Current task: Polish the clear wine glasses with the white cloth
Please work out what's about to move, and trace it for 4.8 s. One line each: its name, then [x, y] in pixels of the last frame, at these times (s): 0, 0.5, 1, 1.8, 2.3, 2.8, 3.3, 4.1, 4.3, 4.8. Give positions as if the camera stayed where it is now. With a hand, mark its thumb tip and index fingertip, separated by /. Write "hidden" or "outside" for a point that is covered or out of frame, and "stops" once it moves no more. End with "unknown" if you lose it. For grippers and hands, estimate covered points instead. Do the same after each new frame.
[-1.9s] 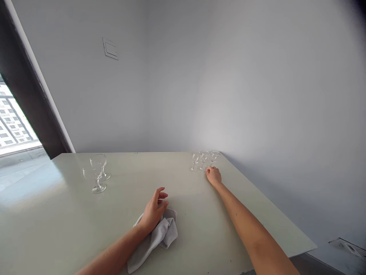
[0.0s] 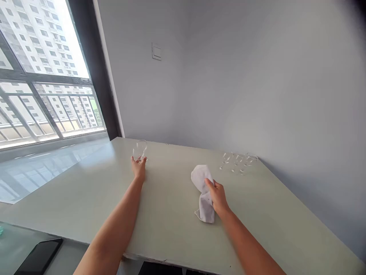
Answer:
white cloth: [204, 191] [209, 191] [195, 192] [199, 191] [199, 186] [193, 180] [203, 181] [200, 192] [193, 202] [183, 186]
clear wine glass: [139, 155] [185, 171] [191, 186] [196, 183] [192, 189] [196, 188] [199, 188] [201, 176] [192, 178] [174, 175]
left hand: [145, 157]/[134, 156] [182, 176]/[180, 165] [185, 186]/[192, 177] [192, 184]/[192, 182] [191, 188]/[189, 197] [184, 188]/[182, 190] [191, 192]/[195, 181] [195, 188]/[192, 173] [192, 180]/[192, 173] [179, 168]/[172, 166]
right hand: [205, 180]/[203, 185] [215, 177]/[216, 175] [194, 196]/[191, 190] [200, 189]/[197, 187] [204, 191]/[196, 190] [192, 193]/[187, 182] [206, 177]/[201, 179] [198, 183]/[191, 184] [196, 187]/[189, 191] [187, 199]/[182, 191]

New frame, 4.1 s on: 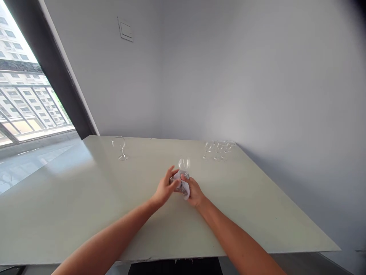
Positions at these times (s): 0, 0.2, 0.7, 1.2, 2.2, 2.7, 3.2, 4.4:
white cloth: [182, 185] [176, 197] [166, 182] [168, 193] [168, 193] [168, 193] [161, 194] [172, 184]
clear wine glass: [184, 170] [174, 173] [155, 171] [160, 167] [198, 151] stops
clear wine glass: [120, 148] [120, 148] [120, 148] [120, 148] [120, 148] [120, 148] hidden [168, 174]
left hand: [178, 182]/[176, 167] [174, 174]/[175, 167] [161, 164]/[155, 162] [165, 170]/[153, 159] [170, 172]/[168, 166] [147, 163]/[143, 161] unknown
right hand: [181, 176]/[175, 178] [179, 181]/[173, 186] [172, 194]/[166, 187] [177, 180]/[175, 171] [197, 156]/[196, 159] [194, 163]/[196, 164] [167, 205]/[161, 200] [174, 177]/[173, 181]

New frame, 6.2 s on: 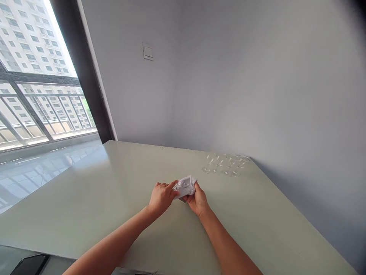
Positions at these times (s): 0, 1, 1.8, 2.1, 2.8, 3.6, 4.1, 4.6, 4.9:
white cloth: [185, 187] [175, 205] [182, 188] [183, 189] [184, 188] [174, 205] [176, 209] stops
clear wine glass: [182, 187] [169, 185] [166, 184] [167, 183] [169, 183] [161, 176] [170, 181] [195, 165] [198, 164]
left hand: [177, 192]/[178, 184] [171, 183]/[173, 178] [168, 179]/[168, 179] [170, 179]/[171, 180] [166, 178]/[171, 177] [168, 179]/[161, 170] [175, 185]/[172, 174] [181, 193]/[179, 181] [177, 191]/[181, 185]
right hand: [194, 179]/[186, 181] [183, 187]/[177, 190] [177, 197]/[179, 183] [180, 196]/[182, 184] [182, 192]/[183, 183] [179, 192]/[183, 191] [176, 183]/[179, 180] [193, 170]/[193, 175] [197, 167]/[197, 171]

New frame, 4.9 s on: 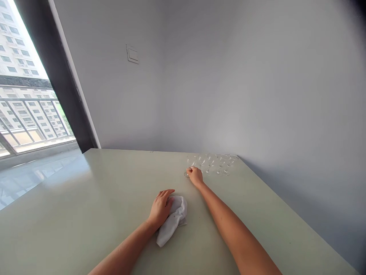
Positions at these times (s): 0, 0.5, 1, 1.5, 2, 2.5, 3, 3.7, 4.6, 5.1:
white cloth: [173, 219] [174, 219] [177, 217] [172, 186] [164, 217] [164, 217] [164, 210] [155, 216] [160, 196] [152, 166]
left hand: [171, 199]/[175, 191] [175, 205]/[174, 202] [167, 187]/[164, 185] [159, 175]/[165, 173] [146, 199]/[150, 193] [151, 217]/[152, 211] [148, 186]/[152, 188] unknown
right hand: [189, 170]/[190, 174] [190, 178]/[191, 182] [183, 208]/[179, 203] [189, 195]/[190, 195] [189, 203]/[187, 201] [186, 206]/[184, 211] [189, 194]/[189, 197] [169, 232]/[169, 229] [174, 225]/[171, 231] [177, 221]/[178, 230]

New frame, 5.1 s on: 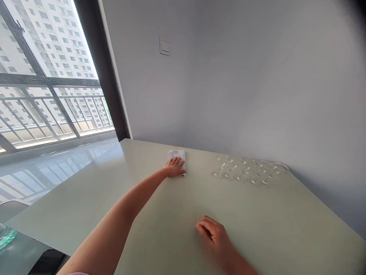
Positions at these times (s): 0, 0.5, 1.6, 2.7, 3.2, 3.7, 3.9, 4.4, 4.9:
white cloth: [176, 161] [127, 157] [157, 223] [168, 159] [204, 194] [216, 208] [239, 216] [247, 222] [247, 222]
clear wine glass: [218, 167] [218, 167] [218, 167] [218, 167] [218, 167] [218, 167] [218, 167] [216, 166] [157, 156]
left hand: [186, 171]/[183, 162] [139, 160]/[134, 155] [161, 258]/[170, 223] [180, 166]/[176, 159] [207, 206]/[209, 197] [200, 177]/[200, 170] [211, 172]/[205, 162] [218, 170]/[217, 168] [162, 156]/[161, 157]
right hand: [200, 227]/[201, 236] [199, 228]/[200, 238] [198, 239]/[194, 245] [195, 235]/[193, 242] [211, 211]/[205, 207] [207, 213]/[212, 194] [228, 215]/[231, 203] [235, 212]/[240, 210] [237, 213]/[240, 211]

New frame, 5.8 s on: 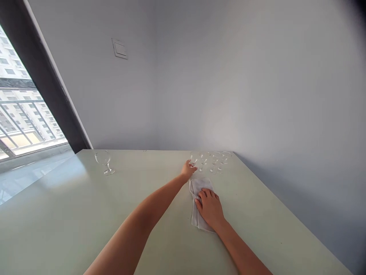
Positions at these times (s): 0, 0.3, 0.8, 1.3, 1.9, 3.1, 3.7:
clear wine glass: [193, 162] [176, 167] [102, 173] [98, 172] stops
clear wine glass: [203, 162] [203, 162] [203, 162] [203, 162] [166, 174] [81, 187] [81, 187]
clear wine glass: [214, 162] [214, 162] [214, 162] [214, 162] [214, 162] [211, 163] [131, 193]
left hand: [195, 168]/[192, 161] [179, 169]/[178, 167] [114, 175]/[113, 173] unknown
right hand: [199, 199]/[200, 197] [200, 200]/[200, 198] [199, 200]/[200, 199] [200, 176]/[202, 175] [168, 177]/[168, 175] [207, 166]/[206, 165] [134, 207]/[130, 206]

